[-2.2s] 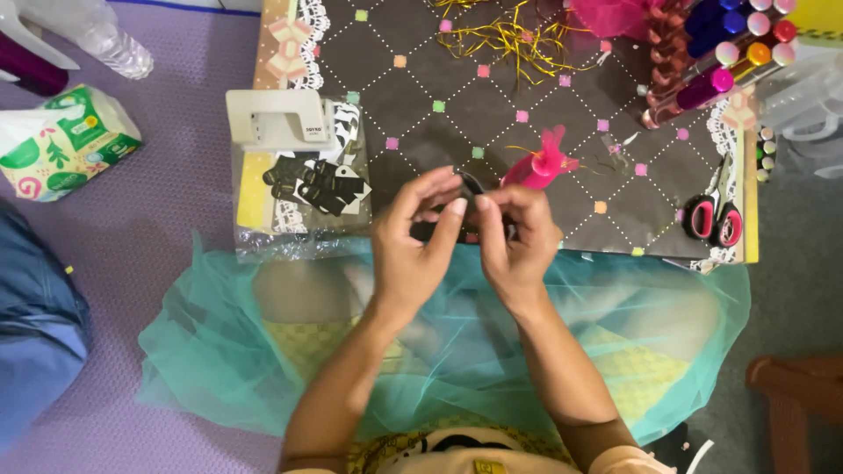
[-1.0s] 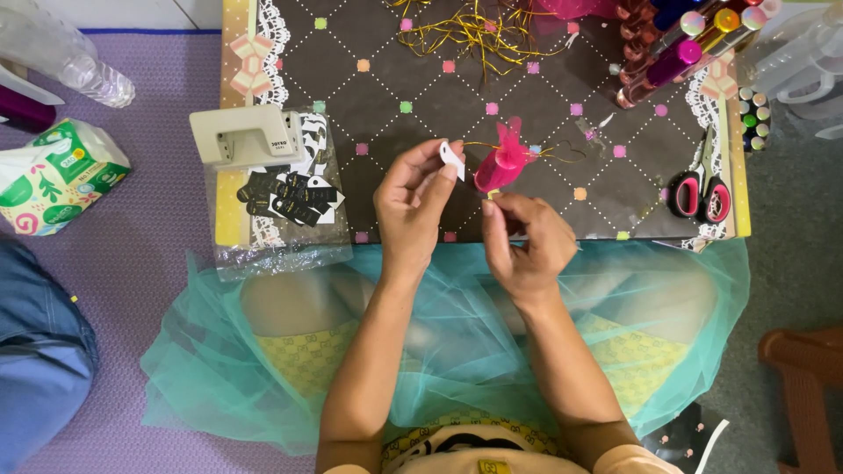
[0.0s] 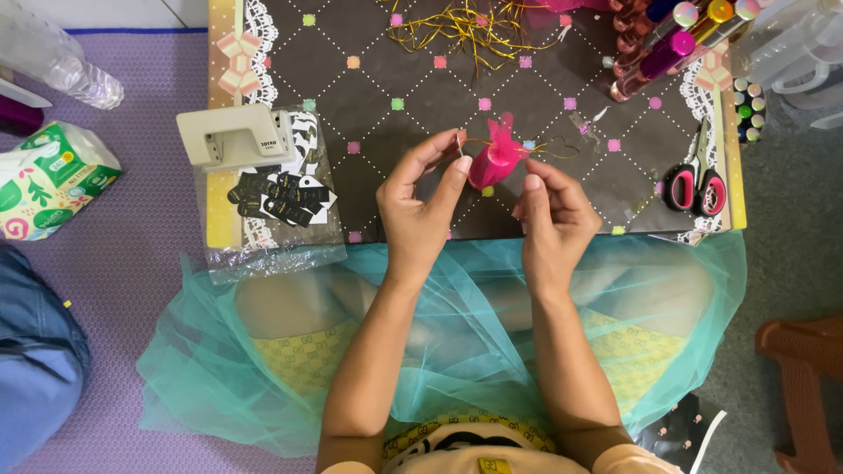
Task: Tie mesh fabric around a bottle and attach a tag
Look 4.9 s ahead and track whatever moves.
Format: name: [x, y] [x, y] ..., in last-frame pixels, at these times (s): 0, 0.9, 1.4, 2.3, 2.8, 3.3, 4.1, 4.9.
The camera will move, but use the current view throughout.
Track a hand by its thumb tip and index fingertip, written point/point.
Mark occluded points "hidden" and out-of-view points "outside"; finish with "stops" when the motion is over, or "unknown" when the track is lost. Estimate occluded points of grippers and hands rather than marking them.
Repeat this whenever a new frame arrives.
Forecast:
black paper tag with white back: [460, 144] [456, 150] [459, 146] [489, 148] [491, 157] [493, 163] [496, 162] hidden
gold string: [535, 149] [532, 149] [531, 149] [539, 149] [555, 180] [543, 190] [543, 193] [553, 126]
left hand: [468, 159]/[456, 131] [466, 162]/[447, 140] [471, 156]/[452, 134] [483, 148]/[485, 137] [488, 165]/[488, 158] [495, 171]/[497, 165] [496, 167]/[499, 161] [485, 128]/[493, 125]
right hand: [533, 177]/[529, 165] [534, 171]/[530, 154] [534, 174]/[529, 155] [534, 157]/[535, 141] [512, 173]/[522, 173] [507, 172]/[518, 175] [508, 173]/[519, 176] [532, 125]/[545, 124]

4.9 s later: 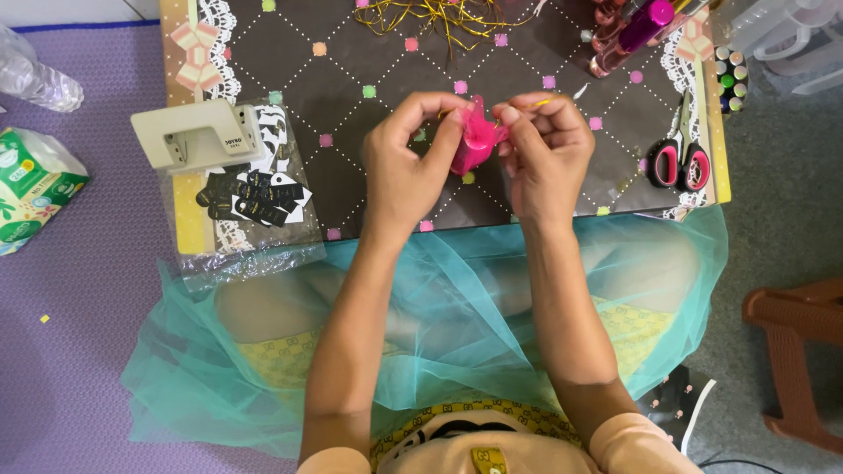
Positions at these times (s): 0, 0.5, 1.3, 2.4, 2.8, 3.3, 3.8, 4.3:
small bottle wrapped in pink mesh: [476, 142] [474, 142] [475, 139] [476, 115] [482, 109] [486, 104] stops
gold string: [529, 107] [516, 97] [527, 102] [519, 133] [517, 132] [519, 132] [520, 131] [505, 112]
left hand: [457, 113]/[465, 110] [478, 106]/[487, 107] [459, 174]/[444, 132] [479, 158]/[453, 117] [470, 142]/[463, 83] [493, 159]/[488, 130] [488, 134]/[490, 126] [480, 134]/[484, 127]
right hand: [508, 107]/[521, 105] [496, 104]/[502, 100] [505, 113]/[523, 106] [488, 136]/[514, 128] [491, 137]/[517, 132] [487, 138]/[510, 135] [493, 133]/[504, 137] [491, 135]/[497, 130]

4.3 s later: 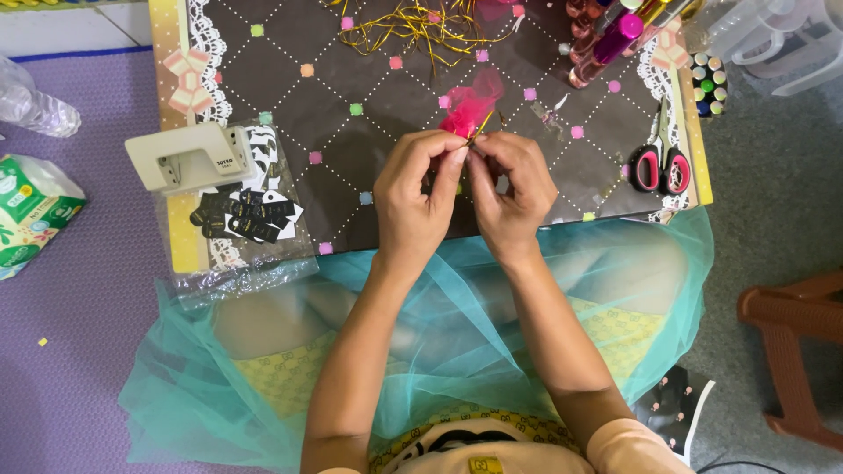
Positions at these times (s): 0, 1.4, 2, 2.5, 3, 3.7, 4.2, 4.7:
gold string: [483, 125] [476, 139] [475, 142] [463, 139] [460, 135] [464, 133] [470, 133] [474, 138]

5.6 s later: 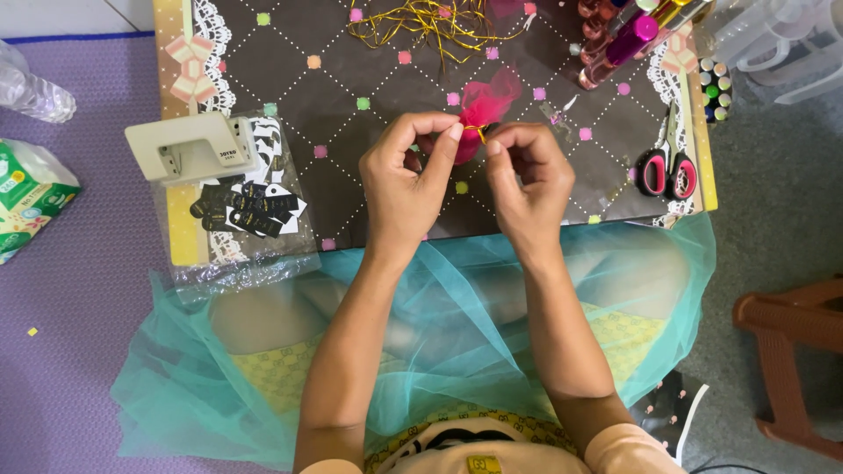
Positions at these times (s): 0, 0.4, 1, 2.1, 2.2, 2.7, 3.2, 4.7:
black paper tag with white back: hidden hidden [496, 132] [497, 148] [497, 147] [496, 145] [489, 152] [490, 143]
gold string: [477, 132] [484, 131] [492, 140] [491, 146] [495, 146] [493, 145] [506, 147] [494, 187]
left hand: [455, 127]/[455, 122] [453, 134]/[453, 128] [447, 125]/[449, 121] [442, 125]/[442, 122] [443, 123]/[443, 121] [437, 122]/[440, 122] [430, 132]/[433, 131] [445, 153]/[444, 151]
right hand: [496, 141]/[493, 143] [513, 135]/[535, 124] [533, 138]/[540, 124] [508, 170]/[526, 155] [507, 168]/[523, 161] [509, 166]/[532, 184] [531, 153]/[545, 160] [513, 142]/[500, 144]

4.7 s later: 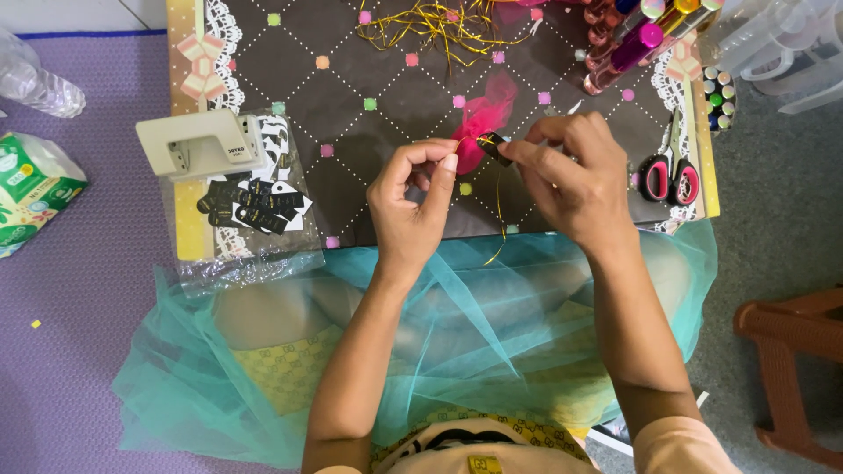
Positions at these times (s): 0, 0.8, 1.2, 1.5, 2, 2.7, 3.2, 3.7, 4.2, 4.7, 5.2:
gold string: [498, 191] [486, 194] [486, 193] [478, 193] [461, 196] [469, 163] [473, 176] [476, 183] [476, 184] [465, 185] [472, 151]
left hand: [450, 156]/[449, 154] [452, 163]/[452, 159] [452, 161]/[452, 158] [454, 162]/[454, 160] [454, 163]/[453, 159] [465, 174]/[466, 165] [473, 177]/[475, 169] [473, 175]/[477, 169] [471, 174]/[475, 166] [454, 170]/[464, 163] [466, 149]/[475, 135]
right hand: [517, 147]/[505, 149] [504, 152]/[499, 155] [512, 155]/[504, 158] [498, 156]/[495, 162] [491, 143]/[489, 147] [481, 143]/[475, 149] [479, 146]/[475, 151] [480, 146]/[473, 150] [486, 147]/[467, 147] [482, 147]/[469, 149] [477, 152]/[478, 148]

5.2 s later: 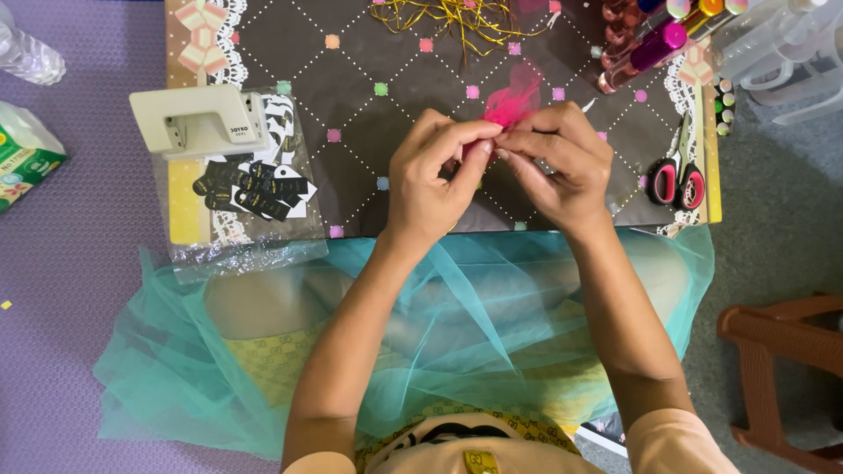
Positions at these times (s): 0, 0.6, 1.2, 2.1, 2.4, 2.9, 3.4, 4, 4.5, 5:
small bottle wrapped in pink mesh: [502, 113] [497, 118] [500, 112] [506, 105] [509, 105] [508, 104] [507, 106] [502, 105] [498, 127] [493, 128]
gold string: [493, 142] [471, 212] [483, 204] [505, 189] [515, 141] [517, 138] [516, 141] [510, 132] [495, 136] [490, 132]
left hand: [485, 139]/[498, 126] [488, 137]/[494, 132] [493, 139]/[510, 135] [495, 129]/[504, 131] [501, 127]/[505, 134] [508, 130]/[508, 135] [509, 144]/[513, 136] [505, 140]/[504, 136] [475, 144]/[480, 140] [460, 142]/[465, 142]
right hand: [497, 143]/[499, 140] [498, 149]/[502, 142] [501, 152]/[507, 144] [516, 143]/[514, 143] [521, 145]/[520, 142] [518, 144]/[522, 136] [512, 147]/[518, 141] [506, 153]/[510, 156] [524, 136]/[528, 134] [528, 129]/[535, 126]

